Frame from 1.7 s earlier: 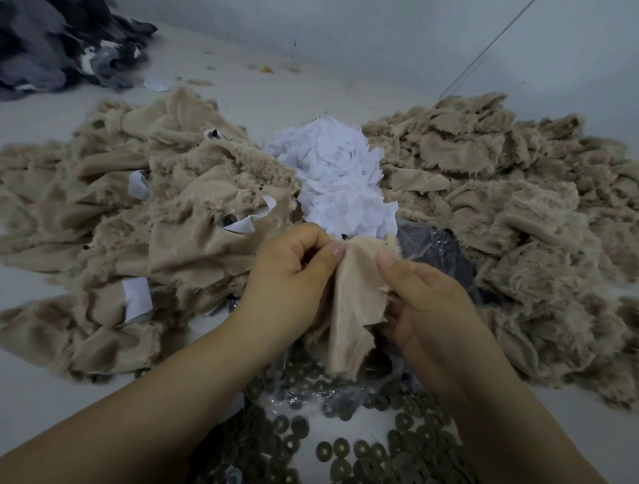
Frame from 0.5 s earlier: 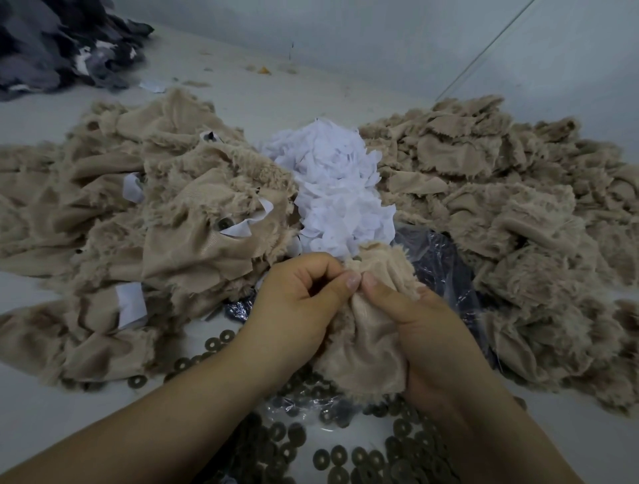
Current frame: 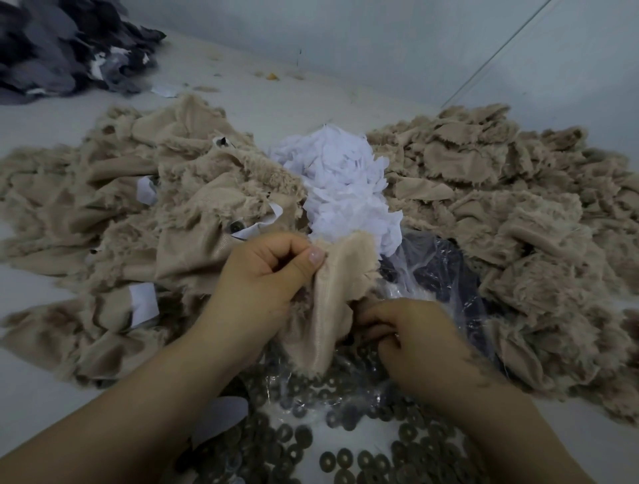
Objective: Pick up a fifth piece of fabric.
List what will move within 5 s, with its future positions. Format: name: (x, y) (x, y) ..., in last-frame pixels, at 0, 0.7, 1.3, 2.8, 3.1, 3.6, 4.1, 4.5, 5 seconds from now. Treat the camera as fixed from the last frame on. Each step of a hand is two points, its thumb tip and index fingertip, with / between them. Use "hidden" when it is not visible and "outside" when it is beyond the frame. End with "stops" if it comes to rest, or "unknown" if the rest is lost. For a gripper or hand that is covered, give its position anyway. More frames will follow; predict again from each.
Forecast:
tan plush fabric piece: (332, 297) (333, 308) (335, 316) (364, 329) (363, 329) (363, 329) (365, 328) (361, 327) (360, 324)
left hand: (319, 250)/(325, 268) (329, 256)/(327, 279) (337, 267)/(342, 285) (353, 289)/(339, 302) (353, 291)/(347, 301) (353, 290)/(349, 305) (353, 292)/(346, 309) (351, 288)/(344, 299) (349, 284)/(343, 298)
right hand: (381, 336)/(348, 331) (349, 325)/(345, 330) (368, 286)/(359, 280) (374, 286)/(385, 318) (366, 296)/(356, 284) (366, 290)/(352, 282) (368, 292)/(351, 280) (367, 288)/(353, 271) (362, 288)/(358, 273)

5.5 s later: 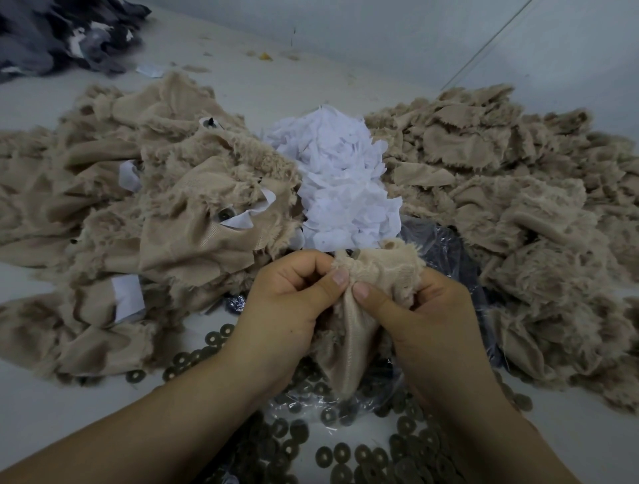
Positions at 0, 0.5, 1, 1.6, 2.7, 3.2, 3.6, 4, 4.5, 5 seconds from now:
tan plush fabric piece: (357, 317) (364, 320) (354, 329) (348, 330) (345, 334) (344, 336) (345, 337) (344, 344) stops
white fabric strip: hidden hidden hidden hidden hidden hidden hidden (361, 280) (339, 273) (352, 292)
left hand: (353, 273)/(352, 289) (348, 280)/(336, 284) (354, 285)/(357, 276) (324, 253)/(329, 243) (302, 243)/(319, 229) (304, 257)/(310, 256) (331, 262)/(342, 227) (341, 285)/(356, 265) (346, 276)/(346, 271) (354, 239)/(309, 274)
right hand: (353, 286)/(358, 277) (358, 289)/(366, 257) (359, 289)/(352, 260) (359, 286)/(354, 271) (352, 292)/(354, 282) (351, 292)/(352, 285) (351, 292)/(351, 286) (349, 294)/(345, 275) (352, 294)/(354, 285) (350, 294)/(347, 285)

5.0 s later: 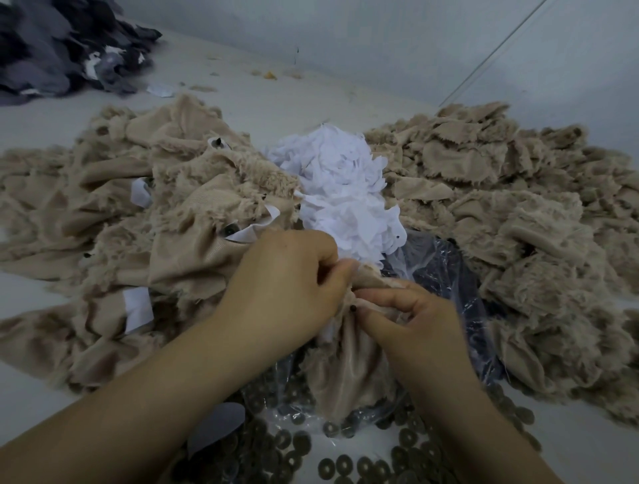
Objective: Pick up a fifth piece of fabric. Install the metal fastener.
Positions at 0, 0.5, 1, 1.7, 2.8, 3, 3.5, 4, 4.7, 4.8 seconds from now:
tan plush fabric piece: (345, 354) (348, 371) (348, 360) (348, 377) (351, 362) (353, 358) (356, 355) (363, 355) stops
white fabric strip: (353, 305) (367, 327) (360, 282) hidden (386, 292) (384, 290) (384, 288) (378, 280) stops
small black fastener stud: (353, 308) hidden hidden hidden hidden hidden hidden hidden (361, 296) (362, 296)
left hand: (354, 253)/(311, 287) (374, 297)/(362, 311) (342, 252)/(335, 267) (392, 276)/(388, 283) (360, 293)/(358, 306) (357, 291)/(353, 302) (355, 293)/(353, 300) (360, 295)/(356, 300) (357, 287)/(354, 299) (357, 286)/(352, 298)
right hand: (351, 306)/(348, 297) (354, 304)/(351, 299) (351, 306)/(352, 294) (356, 311)/(352, 305) (355, 306)/(353, 279) (362, 308)/(356, 294) (358, 299)/(349, 296) (364, 285)/(351, 311) (369, 283)/(352, 309) (368, 283)/(351, 302)

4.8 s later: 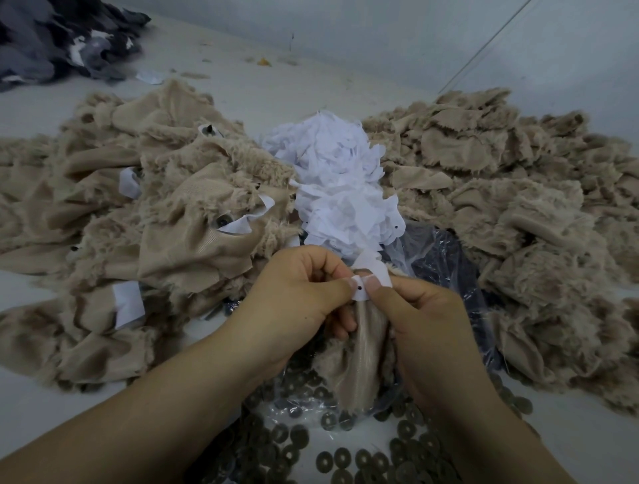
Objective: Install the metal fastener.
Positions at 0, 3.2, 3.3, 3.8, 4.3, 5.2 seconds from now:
tan plush fabric piece: (361, 347) (314, 349) (316, 349) (317, 349) (307, 363) (320, 391)
white fabric strip: (375, 270) (329, 305) (331, 305) (333, 305) (337, 306) (318, 349)
left hand: (355, 277)/(350, 290) (277, 307)/(295, 302) (276, 307)/(294, 301) (279, 310)/(295, 302) (285, 316)/(305, 312) (298, 329)/(304, 331)

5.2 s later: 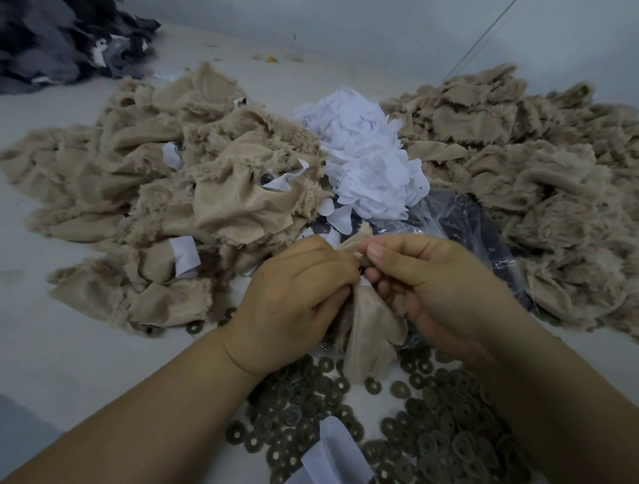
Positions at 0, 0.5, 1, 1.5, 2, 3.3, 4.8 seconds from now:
tan plush fabric piece: (369, 319) (370, 318) (371, 320) (377, 322) (373, 310) (358, 313) (359, 298)
white fabric strip: (365, 282) hidden hidden hidden hidden (366, 285) (335, 238)
dark round washer: (361, 267) hidden hidden hidden (355, 256) (360, 269) hidden
left hand: (343, 270)/(349, 272) (352, 272)/(351, 267) (346, 266)/(343, 246) (345, 264)/(337, 273) (342, 257)/(336, 263) (341, 256)/(352, 258) (343, 244)/(337, 264)
right hand: (370, 254)/(353, 254) (358, 254)/(354, 266) (354, 256)/(343, 267) (354, 257)/(348, 273) (361, 251)/(352, 258) (374, 246)/(350, 254) (363, 253)/(347, 250)

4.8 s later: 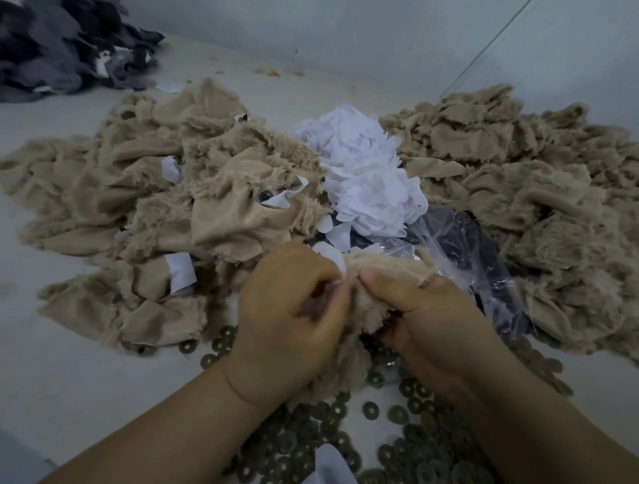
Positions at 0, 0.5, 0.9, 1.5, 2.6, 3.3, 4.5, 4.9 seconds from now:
tan plush fabric piece: (357, 319) (353, 328) (348, 334) (347, 337) (341, 338) (345, 326) (356, 316) (353, 318)
white fabric strip: (333, 257) (361, 282) (366, 304) (368, 311) (358, 322) (357, 326) (366, 335) (367, 337)
left hand: (342, 265)/(335, 285) (356, 271)/(345, 262) (349, 265)/(342, 270) (370, 280)/(344, 282) (344, 261)/(341, 284) (334, 257)/(343, 281) (339, 261)/(334, 292) (341, 261)/(334, 293)
right hand: (361, 273)/(345, 269) (352, 279)/(336, 267) (371, 263)/(342, 262) (369, 262)/(341, 261) (361, 271)/(329, 269) (360, 276)/(326, 264) (347, 283)/(311, 272) (347, 285)/(311, 276)

